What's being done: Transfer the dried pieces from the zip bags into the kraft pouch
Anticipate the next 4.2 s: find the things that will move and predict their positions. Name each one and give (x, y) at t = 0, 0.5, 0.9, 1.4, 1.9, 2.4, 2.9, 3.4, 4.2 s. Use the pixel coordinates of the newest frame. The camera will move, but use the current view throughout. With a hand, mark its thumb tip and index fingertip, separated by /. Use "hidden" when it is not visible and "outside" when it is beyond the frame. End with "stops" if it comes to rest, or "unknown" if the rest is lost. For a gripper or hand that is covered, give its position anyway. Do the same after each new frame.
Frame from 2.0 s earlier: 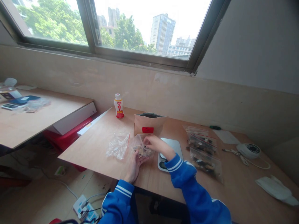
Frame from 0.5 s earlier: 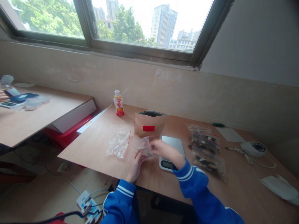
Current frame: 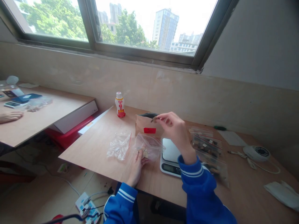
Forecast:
clear zip bag: (147, 147) (147, 147) (146, 150) (138, 151) (137, 152) (133, 153) (121, 145) stops
clear zip bag: (215, 170) (215, 170) (215, 170) (215, 170) (215, 170) (215, 170) (208, 163) (214, 169) (148, 179)
pale dried slice with dark rim: (144, 152) (143, 151) (150, 135) (162, 108) hidden hidden hidden hidden hidden
left hand: (142, 151)/(145, 149) (144, 154)/(145, 145) (147, 154)/(147, 148) (132, 151)/(133, 147) (132, 152)/(133, 147) (128, 150)/(129, 147) (112, 137)/(107, 130) (121, 145)/(122, 141) (151, 166)/(151, 173)
right hand: (157, 120)/(157, 120) (157, 137)/(152, 138) (148, 146)/(147, 152) (162, 111)/(159, 108) (150, 142)/(151, 132) (165, 154)/(166, 148) (211, 157)/(210, 155) (222, 160)/(221, 163) (151, 170)/(152, 179)

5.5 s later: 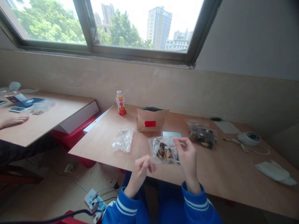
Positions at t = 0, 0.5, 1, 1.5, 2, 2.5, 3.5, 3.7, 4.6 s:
clear zip bag: (164, 151) (147, 145) (145, 144) (146, 145) (146, 145) (148, 144) (146, 146) (145, 146) (148, 145)
dark dried piece: hidden hidden hidden hidden (148, 137) (155, 109) hidden hidden hidden
left hand: (149, 155)/(151, 172) (147, 153)/(147, 144) (148, 147)/(148, 144) (147, 147)/(148, 145) (146, 147)/(147, 143) (146, 147)/(147, 144) (147, 149)/(147, 144) (146, 148)/(146, 144) (146, 148)/(146, 142)
right hand: (175, 138)/(176, 142) (154, 131)/(154, 129) (148, 146)/(143, 142) (146, 147)/(144, 144) (150, 140)/(145, 138) (152, 108)/(152, 96) unknown

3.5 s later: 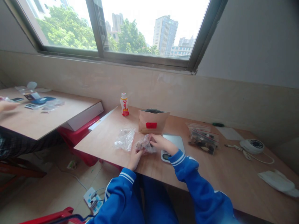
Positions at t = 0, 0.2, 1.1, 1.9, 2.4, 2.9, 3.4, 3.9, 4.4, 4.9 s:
brown and tan dried piece: hidden hidden (151, 139) (156, 109) (158, 113) (154, 108) hidden hidden hidden hidden

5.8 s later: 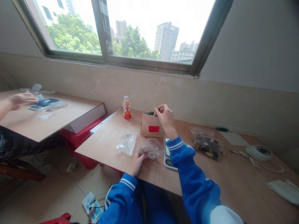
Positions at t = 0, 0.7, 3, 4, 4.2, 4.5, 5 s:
dark-edged dried slice: hidden hidden hidden hidden (160, 138) (158, 109) (157, 115)
right hand: (155, 108)/(158, 109) (153, 111)/(156, 113) (150, 158)/(148, 154) (156, 151)/(156, 149) (163, 138)/(162, 136) (159, 111)/(159, 110) (157, 118)/(157, 120)

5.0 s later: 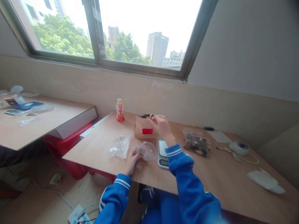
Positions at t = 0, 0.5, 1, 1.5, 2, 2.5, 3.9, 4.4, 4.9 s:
clear zip bag: (147, 151) (146, 150) (145, 150) (144, 149) (143, 150) (144, 149) (148, 154) (140, 156) (126, 143)
left hand: (142, 154)/(143, 149) (142, 153)/(142, 148) (142, 153)/(142, 149) (139, 150)/(140, 147) (138, 148)/(141, 147) (137, 148)/(139, 146) (140, 148)/(140, 153) (133, 142)/(135, 145) (123, 134)/(118, 129)
right hand: (150, 120)/(150, 121) (158, 135)/(152, 133) (153, 121)/(149, 120) (145, 151)/(140, 144) (143, 151)/(142, 143) (151, 142)/(152, 135) (150, 155)/(152, 155) (149, 162)/(153, 157) (202, 146)/(199, 143)

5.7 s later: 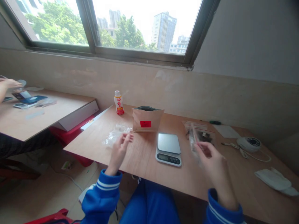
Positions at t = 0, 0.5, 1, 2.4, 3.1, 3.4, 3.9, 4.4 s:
clear zip bag: (195, 144) (144, 161) (143, 159) (138, 142) (141, 143) stops
large black and tan dried piece: hidden hidden hidden (144, 140) (147, 132) (152, 111) (146, 109) (151, 106)
left hand: (130, 136)/(132, 138) (147, 153)/(148, 161) (151, 163)/(151, 171) (143, 147)/(142, 141) stops
right hand: (195, 145)/(196, 146) (150, 157)/(146, 158) (158, 154)/(159, 159) (142, 145)/(137, 141) (149, 134)/(148, 131) (154, 113)/(154, 109) (147, 110)/(145, 107) (154, 105)/(153, 103)

